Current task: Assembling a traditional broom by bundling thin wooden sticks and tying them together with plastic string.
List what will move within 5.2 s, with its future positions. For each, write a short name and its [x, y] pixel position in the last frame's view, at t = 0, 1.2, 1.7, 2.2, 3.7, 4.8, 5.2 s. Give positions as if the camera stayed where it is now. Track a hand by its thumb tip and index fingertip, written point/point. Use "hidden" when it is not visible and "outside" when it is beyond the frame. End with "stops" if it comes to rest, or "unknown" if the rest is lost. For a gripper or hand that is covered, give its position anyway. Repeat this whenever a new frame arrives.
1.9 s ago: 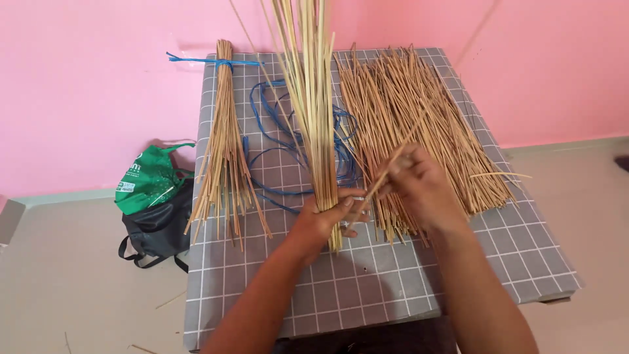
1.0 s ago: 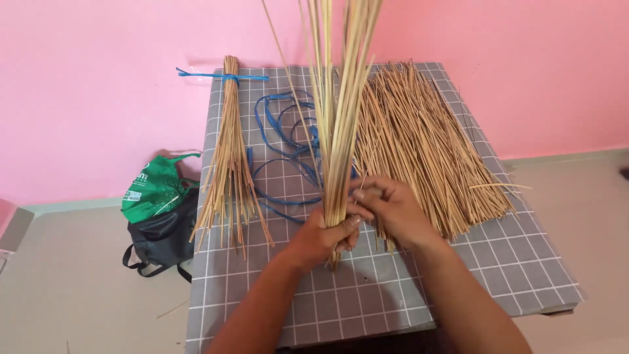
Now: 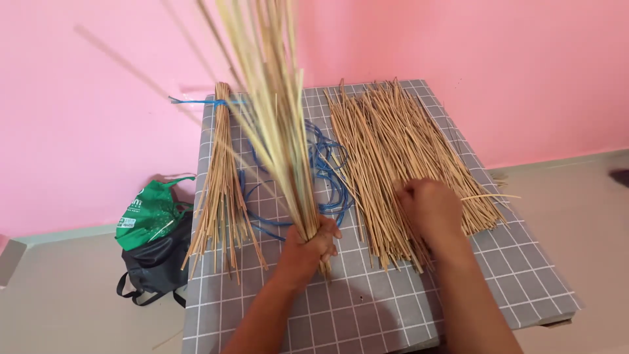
untied bundle of thin sticks: [285, 143] [305, 146] [301, 143] [282, 144] [304, 157] [320, 154] [329, 158]
thin wooden stick: hidden hidden hidden hidden [399, 146] [341, 151] [380, 141]
left hand: [332, 222]/[339, 230] [337, 226]/[348, 231] [341, 227]/[350, 215] [335, 217]/[343, 210] [342, 224]/[350, 212] [339, 230]/[345, 216] [349, 244]/[352, 249]
right hand: [404, 195]/[407, 193] [348, 220]/[346, 216] [396, 192]/[402, 186] [402, 191]/[407, 192] [367, 206]/[366, 203] [343, 214]/[342, 212] [340, 227]/[348, 179]

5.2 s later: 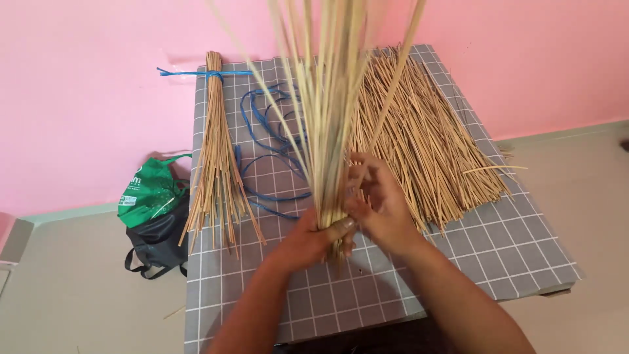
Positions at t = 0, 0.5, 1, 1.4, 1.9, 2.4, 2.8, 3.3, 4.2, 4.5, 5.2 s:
untied bundle of thin sticks: [329, 133] [348, 123] [360, 124] [327, 127] [312, 121] [330, 121] [324, 125] [312, 123] [358, 123] [362, 123] [318, 128]
thin wooden stick: hidden hidden hidden hidden hidden hidden hidden [421, 122] [463, 127] [459, 128] hidden
left hand: [350, 221]/[354, 226] [350, 253]/[344, 261] [343, 235]/[337, 235] [347, 199]/[349, 206] [343, 202]/[349, 195] [345, 204]/[352, 195] [344, 206]/[349, 195] [338, 197]/[346, 197] [347, 217]/[358, 194] [352, 222]/[357, 213] [345, 209]/[351, 197]
right hand: [341, 203]/[349, 155] [292, 232]/[303, 186] [300, 212]/[307, 186] [412, 139]/[429, 130] [424, 152]/[433, 149] [420, 159]/[428, 159] [420, 158]/[433, 158] [411, 157]/[406, 136] [465, 138]/[456, 135] [451, 145]/[445, 122] [391, 155]/[393, 150]

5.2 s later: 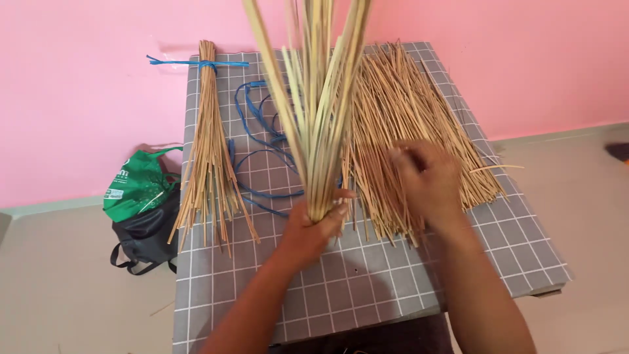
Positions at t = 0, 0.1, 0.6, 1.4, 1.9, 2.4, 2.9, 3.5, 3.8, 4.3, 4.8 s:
untied bundle of thin sticks: [319, 123] [310, 122] [307, 122] [311, 120] [315, 121] [302, 123] [293, 121] [288, 122] [273, 120] [277, 125] [266, 127]
thin wooden stick: hidden hidden hidden hidden [372, 118] [340, 111] [320, 110] [317, 106] hidden hidden hidden
thin wooden stick: hidden hidden hidden hidden hidden hidden hidden [364, 139] [303, 134] hidden hidden
left hand: [346, 206]/[351, 195] [340, 201]/[345, 191] [333, 194]/[342, 187] [331, 194]/[341, 190] [341, 200]/[349, 192] [333, 198]/[340, 192] [327, 196]/[332, 192] [327, 193]/[333, 183] [325, 189]/[330, 172] [323, 193]/[331, 184] [327, 193]/[333, 182]
right hand: [393, 153]/[395, 148] [433, 139]/[437, 137] [439, 154]/[442, 153] [442, 152]/[446, 153] [372, 168]/[368, 165] [391, 150]/[393, 149] [362, 191]/[358, 170] [387, 178]/[379, 148] [329, 208]/[328, 190] [369, 168]/[366, 167] [352, 198]/[355, 195]

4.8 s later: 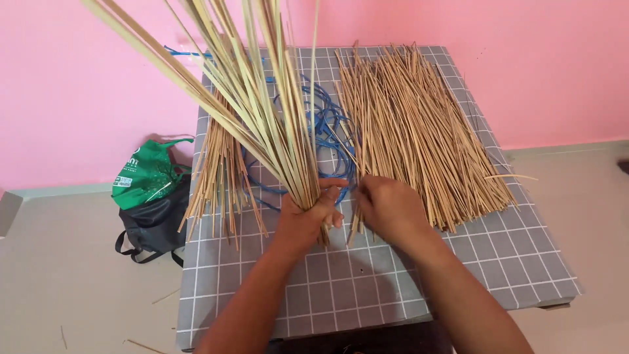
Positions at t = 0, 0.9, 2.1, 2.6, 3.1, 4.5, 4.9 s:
untied bundle of thin sticks: [280, 123] [297, 125] [357, 125] [415, 122] [356, 115] [329, 117] [325, 121]
left hand: [337, 192]/[344, 181] [338, 189]/[348, 184] [358, 231]/[360, 205] [346, 225]/[333, 206] [345, 212]/[344, 197] [350, 196]/[353, 192] [352, 193]/[352, 190]
right hand: [361, 198]/[364, 195] [384, 180]/[377, 175] [318, 232]/[322, 163] [316, 178]/[322, 162] [313, 202]/[319, 164] [437, 157]/[448, 162] [445, 151]/[447, 143]

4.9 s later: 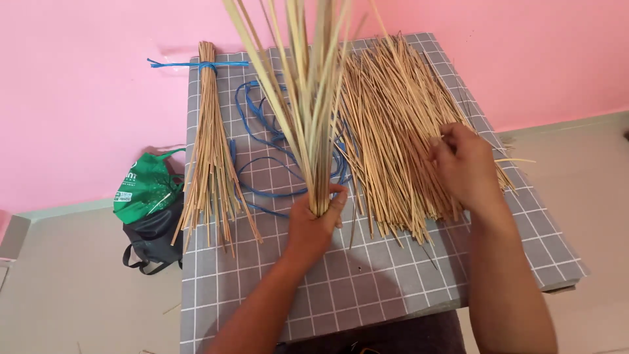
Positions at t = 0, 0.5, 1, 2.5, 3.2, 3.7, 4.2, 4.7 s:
untied bundle of thin sticks: [312, 123] [292, 122] [295, 125] [303, 120] [328, 119] [314, 119] [307, 126] [328, 122]
thin wooden stick: [418, 103] [412, 110] [441, 99] hidden hidden hidden hidden hidden
left hand: [345, 194]/[344, 190] [336, 192]/[338, 186] [335, 193]/[338, 187] [341, 202]/[335, 193] [347, 197]/[339, 198] [344, 193]/[336, 195] [339, 192]/[339, 207] [355, 205]/[343, 209]
right hand: [436, 144]/[438, 135] [418, 144]/[417, 130] [447, 136]/[453, 131] [398, 149]/[405, 151] [404, 202]/[405, 186] [405, 202]/[403, 175] [392, 174]/[389, 155] [416, 148]/[421, 148]

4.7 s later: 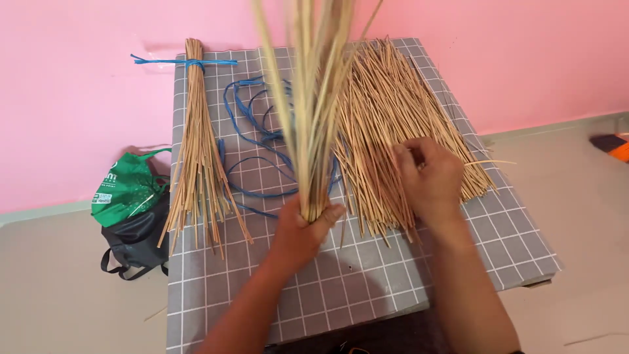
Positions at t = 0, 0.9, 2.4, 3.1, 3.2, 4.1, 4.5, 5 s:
untied bundle of thin sticks: [313, 123] [283, 124] [355, 128] [297, 138] [295, 128] [306, 128] [308, 125] [301, 129]
left hand: [340, 206]/[328, 210] [325, 189]/[326, 193] [345, 251]/[338, 242] [326, 226]/[326, 214] [326, 226]/[327, 214] [330, 205]/[325, 196] [325, 201]/[317, 192] [323, 200]/[313, 196]
right hand: [398, 150]/[403, 150] [404, 170]/[410, 170] [301, 187]/[301, 165] [274, 216]/[282, 190] [287, 203]/[289, 184] [404, 157]/[414, 157] [326, 214]/[323, 210] [375, 155]/[366, 159]

